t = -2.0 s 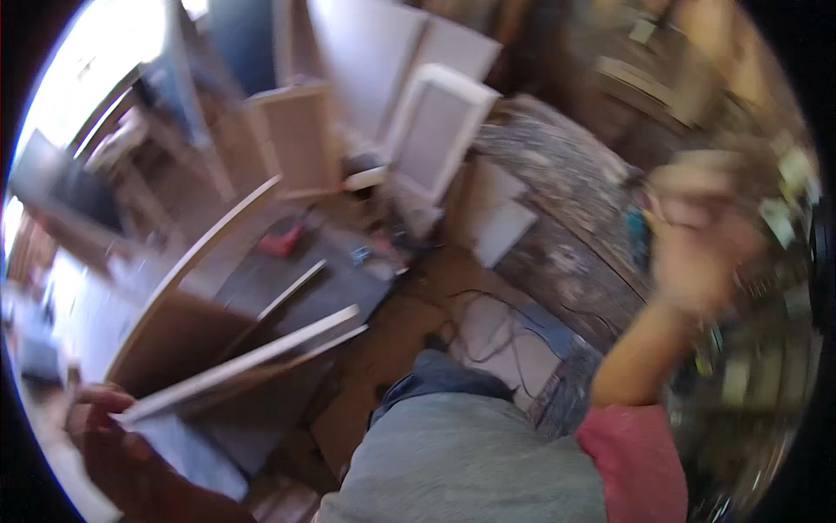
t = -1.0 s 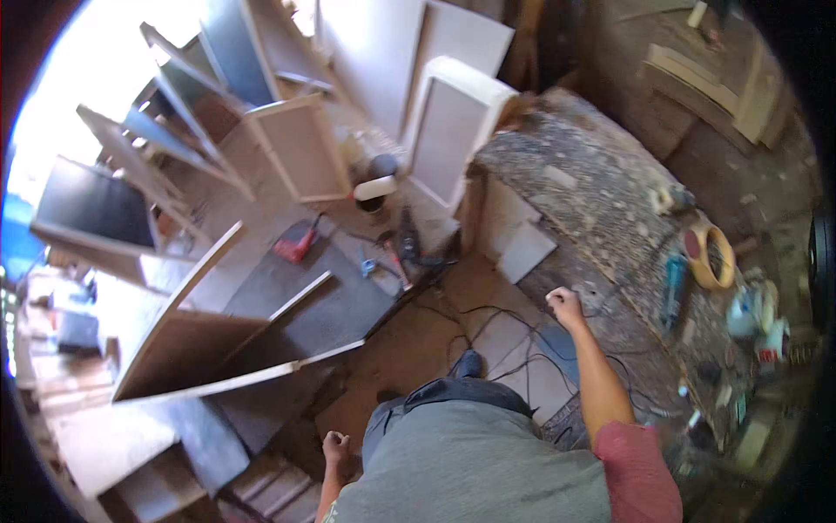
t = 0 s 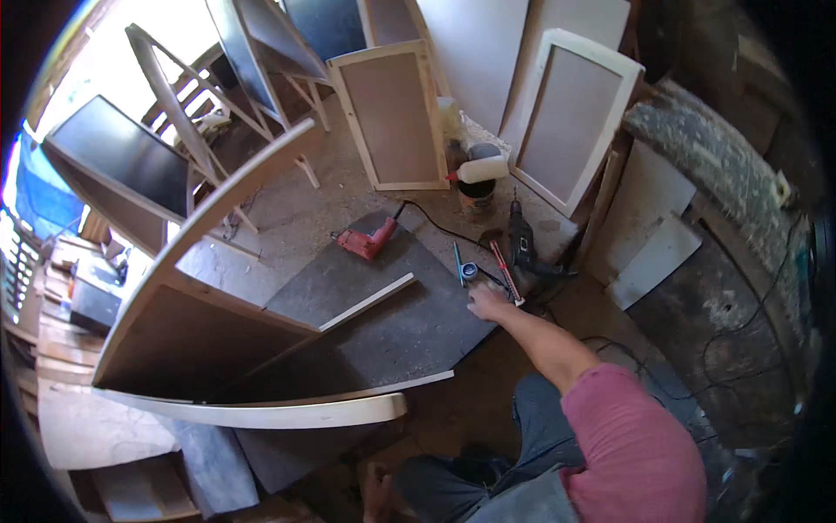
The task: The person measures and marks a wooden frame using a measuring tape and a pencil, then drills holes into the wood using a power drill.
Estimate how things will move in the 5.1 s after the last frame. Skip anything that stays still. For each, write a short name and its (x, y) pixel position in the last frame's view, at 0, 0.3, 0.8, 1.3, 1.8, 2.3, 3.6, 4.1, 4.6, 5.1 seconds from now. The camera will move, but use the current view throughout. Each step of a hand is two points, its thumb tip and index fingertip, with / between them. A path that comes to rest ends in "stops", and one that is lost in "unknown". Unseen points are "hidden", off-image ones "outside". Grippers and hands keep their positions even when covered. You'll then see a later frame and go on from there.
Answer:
light blue pencil: (458, 263) (458, 263) (462, 244) (430, 287) (485, 416) (479, 429) (459, 415) (453, 421) stops
left hand: (391, 474)/(387, 468) (364, 453)/(362, 448) (398, 500)/(403, 500) (388, 417)/(391, 413) (451, 413)/(450, 410) (448, 428)/(449, 417) (443, 422)/(439, 416) stops
right hand: (474, 308)/(477, 298) (449, 276)/(451, 261) (459, 252)/(463, 246) (428, 296)/(423, 286) (465, 418)/(457, 412) (461, 428)/(455, 427) (447, 424)/(444, 423) (445, 428)/(445, 426) (447, 426)/(455, 429) (446, 421)/(449, 425)

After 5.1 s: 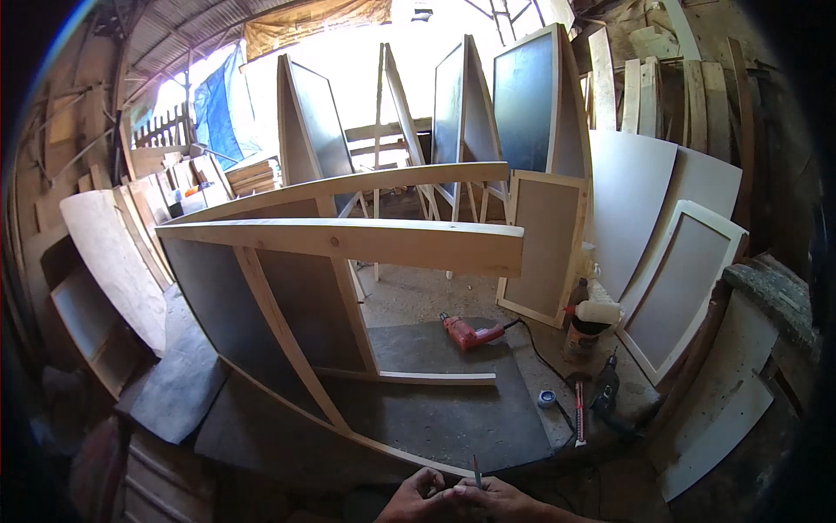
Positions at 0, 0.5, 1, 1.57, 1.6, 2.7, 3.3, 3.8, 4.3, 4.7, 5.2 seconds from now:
left hand: (458, 489)/(445, 484) (460, 490)/(446, 486) (456, 488)/(442, 487) (456, 486)/(438, 486) (455, 486)/(438, 486) (452, 485)/(442, 485) (454, 488)/(444, 487) (453, 497)/(447, 494) (454, 496)/(448, 496) (455, 496)/(454, 500) (451, 489)/(456, 498)

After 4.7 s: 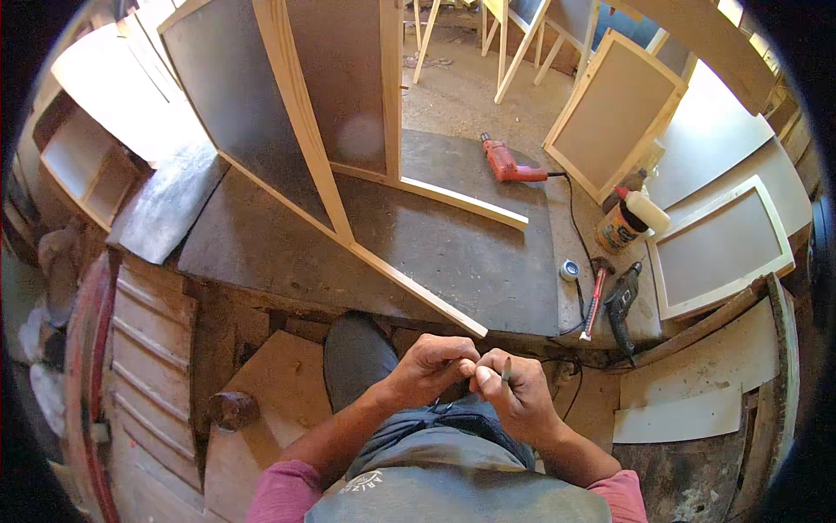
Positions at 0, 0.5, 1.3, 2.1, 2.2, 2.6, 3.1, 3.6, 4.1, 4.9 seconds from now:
light blue pencil: (506, 374) (506, 363) (512, 348) (507, 350) (508, 350) (510, 346) (502, 350) (516, 347) (520, 348) (498, 350)
left hand: (480, 369)/(472, 372) (477, 358)/(475, 369) (469, 339)/(469, 350) (472, 347)/(472, 349) (472, 348)/(471, 350) (469, 344)/(469, 348) (467, 345)/(466, 350) (471, 341)/(469, 347) (462, 342)/(468, 353) (463, 334)/(464, 351)
right hand: (480, 369)/(479, 385) (482, 360)/(478, 377) (476, 348)/(475, 339) (482, 354)/(480, 345) (481, 355)/(480, 346) (478, 352)/(475, 346) (475, 352)/(475, 347) (480, 350)/(480, 346) (473, 350)/(470, 348) (474, 340)/(472, 331)

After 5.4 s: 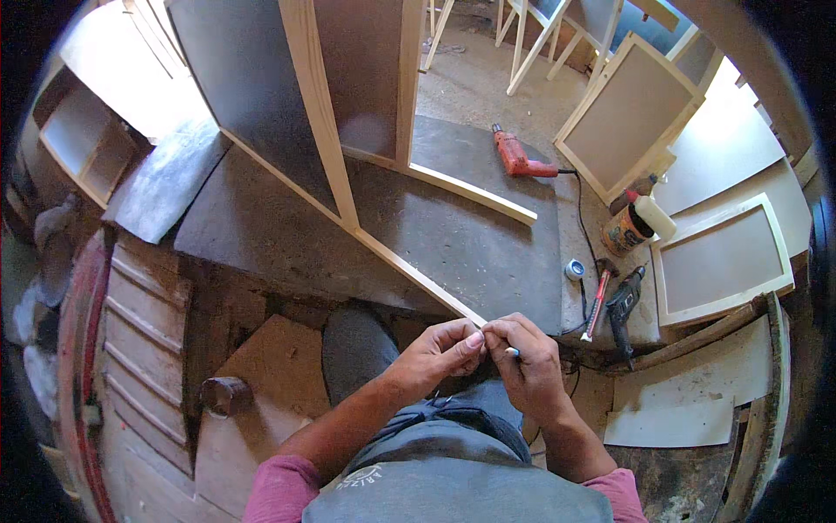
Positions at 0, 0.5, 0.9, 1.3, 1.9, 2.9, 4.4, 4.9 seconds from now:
light blue pencil: (513, 353) (507, 367) (494, 363) (481, 359) (469, 350) (500, 349) (468, 352) (454, 353)
left hand: (479, 335)/(477, 352) (470, 330)/(475, 329) (465, 330)/(472, 327) (458, 328)/(465, 322) (448, 325)/(457, 305) (465, 314)/(481, 296) (438, 321)/(450, 309) (431, 325)/(440, 305)
right hand: (490, 339)/(489, 330) (498, 340)/(491, 322) (496, 351)/(480, 324) (489, 349)/(474, 324) (471, 343)/(460, 323) (483, 325)/(483, 306) (469, 338)/(452, 320) (456, 339)/(451, 327)

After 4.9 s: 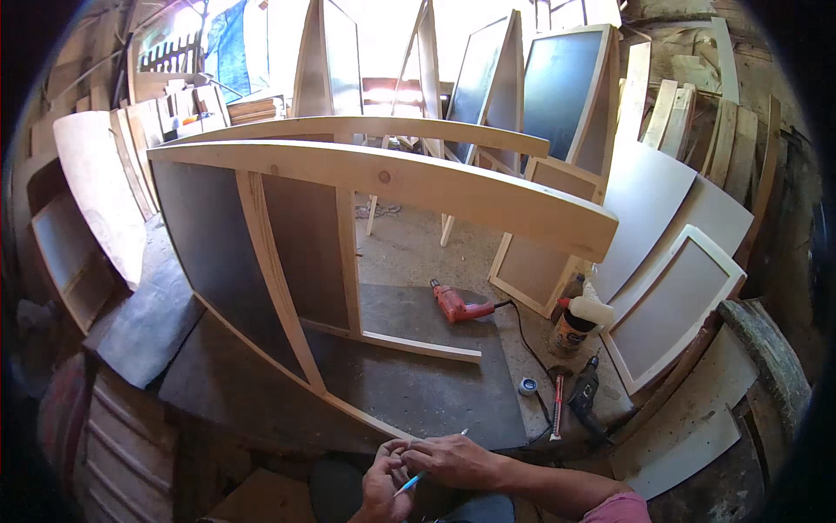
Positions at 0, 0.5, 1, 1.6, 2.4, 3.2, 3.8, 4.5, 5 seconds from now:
light blue pencil: (419, 477) (436, 463) (445, 464) (426, 477) (431, 480) (431, 474) (468, 458) (467, 467) (480, 447)
left hand: (397, 459)/(402, 444) (407, 456)/(420, 447) (387, 449)/(396, 447) (405, 461)/(414, 455) (408, 466)/(412, 454) (408, 456)/(422, 452) (411, 451)/(420, 458) (417, 457)/(423, 465) (390, 450)/(406, 452)
right hand: (419, 467)/(412, 458) (423, 458)/(429, 448) (429, 462)/(430, 456) (425, 466)/(412, 456) (430, 471)/(410, 462) (428, 462)/(427, 453) (428, 453)/(430, 449) (430, 462)/(429, 453) (441, 444)/(437, 443)

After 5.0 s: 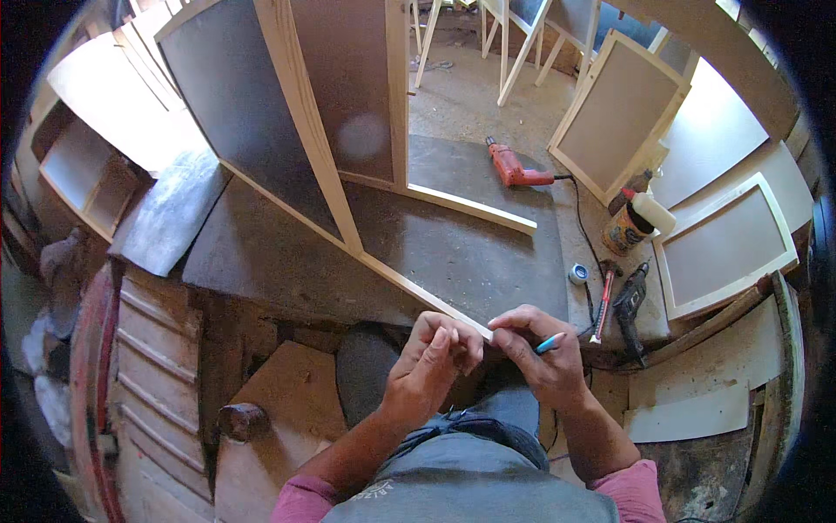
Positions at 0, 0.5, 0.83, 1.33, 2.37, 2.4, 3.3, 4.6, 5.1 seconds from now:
light blue pencil: (547, 345) (521, 365) (517, 366) (515, 368) (511, 367) (513, 367) (521, 365) (538, 336) (542, 331)
left hand: (438, 335)/(458, 339) (471, 359)/(464, 324) (477, 360)/(463, 322) (476, 359)/(459, 329) (479, 355)/(473, 335) (477, 355)/(473, 336) (472, 352)/(445, 320) (472, 354)/(461, 322) (467, 354)/(452, 323)
right hand: (501, 334)/(495, 330) (489, 353)/(492, 355) (496, 352)/(496, 352) (492, 349)/(492, 349) (491, 340)/(493, 343) (491, 341)/(492, 344) (489, 345)/(493, 341) (489, 344)/(486, 345) (487, 345)/(484, 346)

